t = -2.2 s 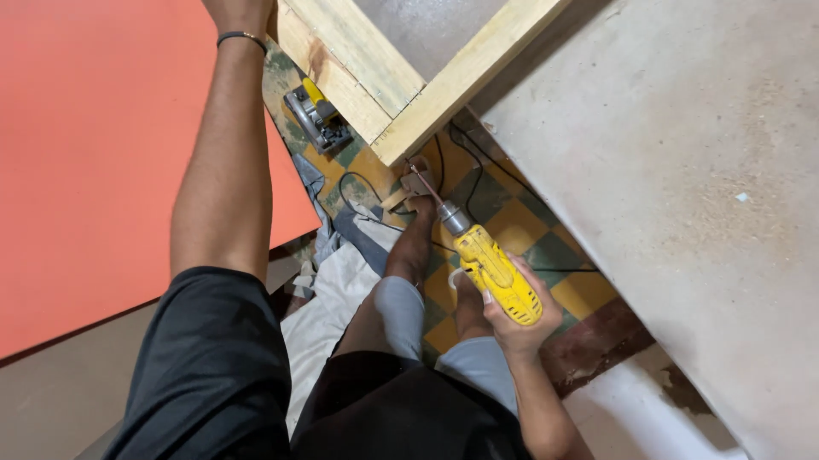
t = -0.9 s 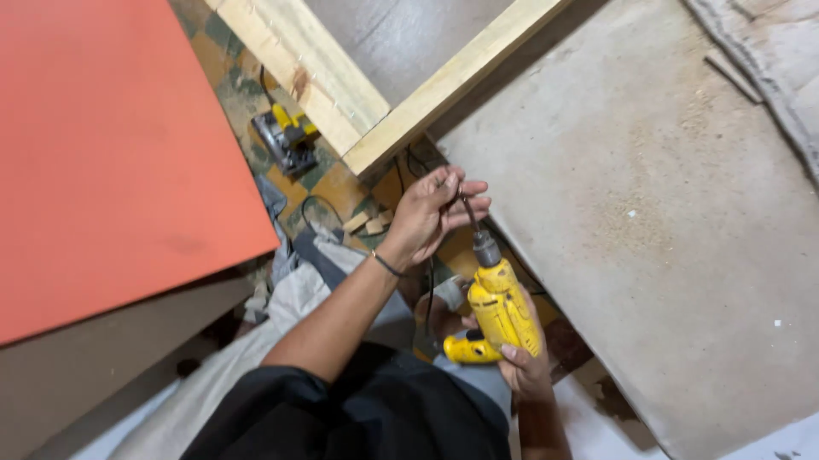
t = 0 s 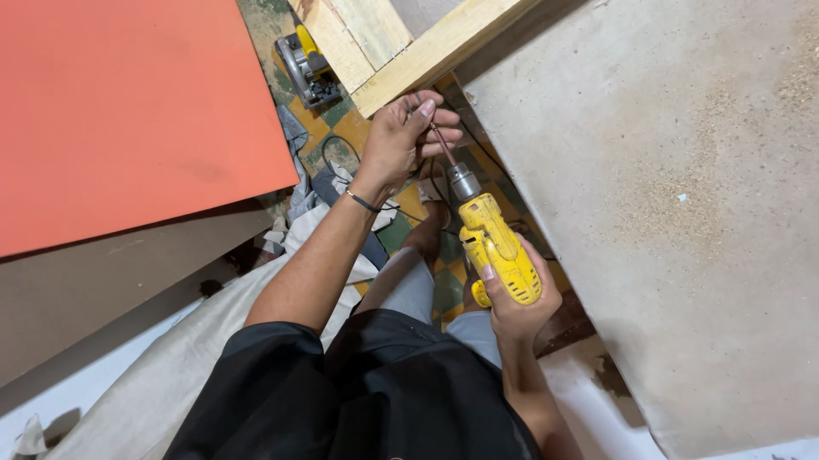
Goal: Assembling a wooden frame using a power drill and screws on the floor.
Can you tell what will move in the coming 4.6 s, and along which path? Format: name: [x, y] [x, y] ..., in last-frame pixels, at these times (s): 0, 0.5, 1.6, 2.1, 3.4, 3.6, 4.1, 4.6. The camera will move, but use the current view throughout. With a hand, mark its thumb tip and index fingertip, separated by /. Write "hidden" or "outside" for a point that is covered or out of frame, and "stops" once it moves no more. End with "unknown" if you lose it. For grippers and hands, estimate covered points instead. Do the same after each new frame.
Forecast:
yellow corded power drill: [494, 245] [493, 248] [467, 210] [601, 262] outside hidden outside hidden
long wooden frame with backing panel: [409, 32] [409, 32] outside outside stops
single dark screw: [429, 120] [416, 103] hidden hidden hidden hidden hidden hidden
left hand: [424, 105]/[431, 100] outside/[404, 2] outside [379, 242]/[400, 234] outside outside unknown
right hand: [483, 267]/[520, 239] [493, 270]/[519, 237] [471, 250]/[502, 210] [627, 379]/[597, 274] unknown

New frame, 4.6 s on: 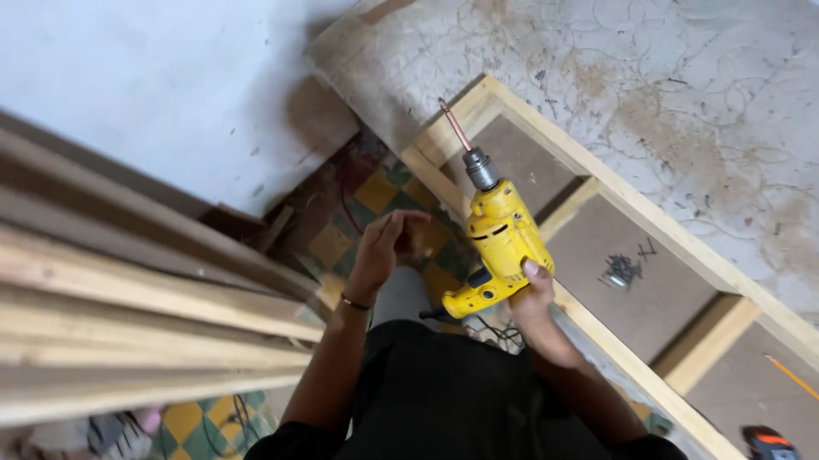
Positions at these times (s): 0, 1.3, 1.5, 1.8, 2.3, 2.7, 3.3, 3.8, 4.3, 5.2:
yellow corded power drill: [503, 240] [408, 85] stops
long wooden frame with backing panel: [697, 342] [697, 342] [697, 342] [697, 342] [756, 378] [749, 371] outside outside [749, 433] [668, 428]
black and orange tape measure: [770, 445] [754, 437] [766, 439] [702, 220] [692, 215] [692, 215] [692, 215] [692, 215] [692, 215] outside
left hand: [400, 215]/[426, 219] [568, 241]/[563, 235] [584, 257]/[590, 245] [611, 241]/[613, 231] [525, 139]/[527, 114] [481, 221]/[472, 207] outside outside [577, 324]/[577, 306] outside
right hand: [526, 265]/[513, 230] [732, 409]/[790, 438] [755, 419]/[779, 425] [694, 215]/[701, 223] [672, 384]/[691, 443] [740, 427]/outside outside outside outside outside

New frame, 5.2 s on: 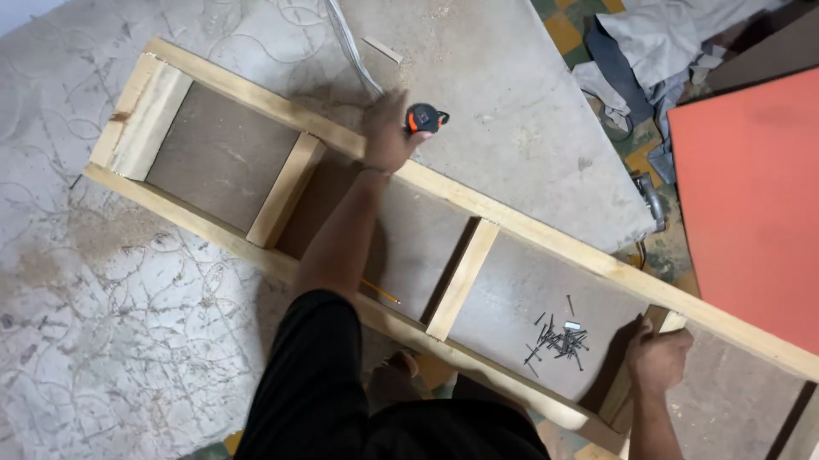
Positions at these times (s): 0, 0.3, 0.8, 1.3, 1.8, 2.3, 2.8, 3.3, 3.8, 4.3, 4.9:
long wooden frame with backing panel: [462, 279] [473, 281] [377, 294] [297, 321] stops
black and orange tape measure: [424, 120] [436, 81] [436, 81] hidden hidden hidden hidden hidden hidden hidden hidden
left hand: [415, 129]/[401, 89] [269, 218]/[259, 230] [204, 389]/[177, 403] [204, 346]/[205, 334] [387, 316]/[370, 309] [408, 336]/[409, 324] [392, 318]/[399, 306] [380, 325]/[386, 319] [375, 308]/[380, 303] [359, 312]/[367, 310] [385, 307]/[389, 301]
right hand: [648, 319]/[676, 336] [654, 302]/[694, 301] [562, 193]/[591, 171] [433, 287]/[423, 260] [438, 280]/[438, 270] [416, 325]/[415, 316] [407, 329]/[407, 323] [418, 312]/[419, 306] [382, 325]/[385, 321] [390, 309]/[393, 303] [396, 317]/[402, 305]

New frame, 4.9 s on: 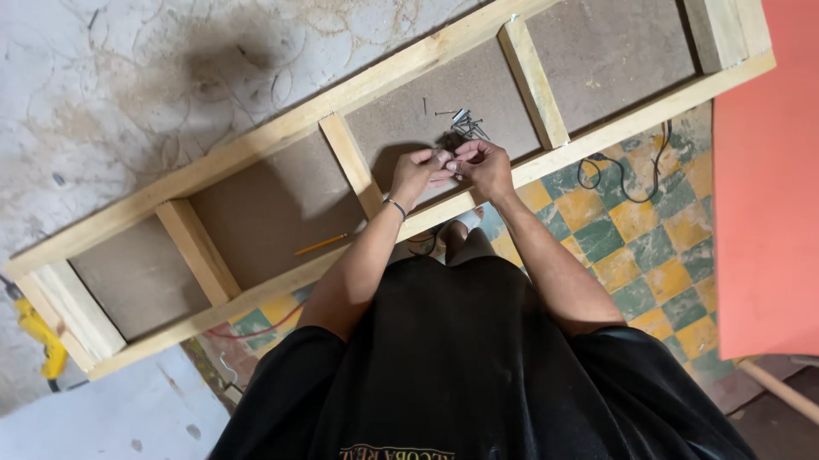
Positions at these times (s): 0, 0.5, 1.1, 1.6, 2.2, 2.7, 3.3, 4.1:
bunch of dark screws: [466, 128] [466, 128] [466, 128] [466, 128] [438, 153] [425, 138] [385, 150] [359, 153]
left hand: [442, 155]/[443, 152] [425, 169]/[429, 164] [423, 175]/[426, 167] [430, 117]/[428, 120] [441, 145]/[447, 149] [436, 141]/[435, 138] [397, 152]/[403, 148] [366, 146]/[373, 154]
right hand: [454, 163]/[460, 151] [455, 175]/[453, 167] [423, 177]/[431, 170] [467, 156]/[474, 147] [468, 168]/[469, 165] [440, 152]/[441, 146] [437, 122]/[444, 113] [407, 125]/[409, 120]

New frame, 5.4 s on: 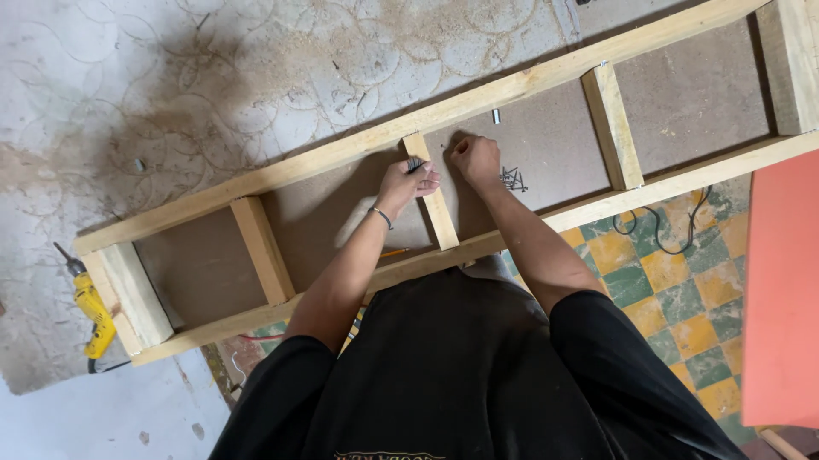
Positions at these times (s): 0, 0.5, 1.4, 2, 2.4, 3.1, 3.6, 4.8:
bunch of dark screws: [415, 166] [469, 198] [427, 183] [464, 193] [483, 192] [494, 192] [465, 190] [455, 192]
left hand: [428, 163]/[431, 169] [476, 198]/[481, 195] [433, 179]/[441, 182] [473, 194]/[478, 195] [490, 197]/[492, 191] [505, 184]/[508, 186] [474, 190]/[474, 187] [463, 185]/[463, 189]
right hand: [456, 157]/[457, 155] [492, 206]/[489, 198] [487, 232]/[489, 223] [506, 211]/[509, 204] [533, 166]/[545, 159] [512, 195]/[515, 187] [518, 170]/[520, 165] [478, 196]/[474, 194]

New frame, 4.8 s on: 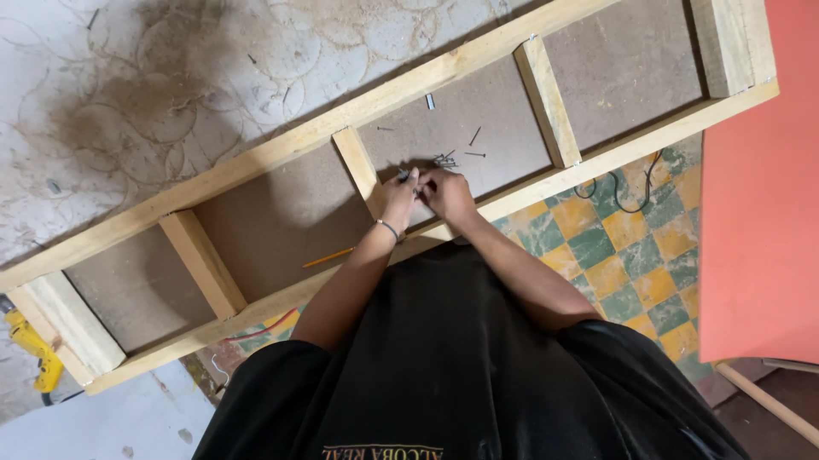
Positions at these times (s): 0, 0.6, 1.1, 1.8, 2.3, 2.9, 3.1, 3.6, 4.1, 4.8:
bunch of dark screws: [406, 178] [416, 167] [411, 165] [414, 165] [415, 160] [371, 171] [385, 177] [438, 213] [409, 184] [367, 192]
left hand: [413, 171]/[414, 173] [427, 165]/[426, 167] [420, 161]/[419, 160] [423, 158]/[432, 157] [424, 157]/[431, 159] [384, 170]/[386, 167] [398, 178]/[398, 177] [447, 217]/[448, 218] [423, 178]/[421, 176] [379, 186]/[385, 181]
right hand: [425, 183]/[421, 181] [438, 180]/[437, 176] [440, 160]/[435, 154] [461, 162]/[460, 160] [459, 166]/[463, 158] [433, 171]/[430, 166] [434, 185]/[432, 172] [450, 217]/[456, 200] [451, 167]/[452, 166] [400, 162]/[399, 159]

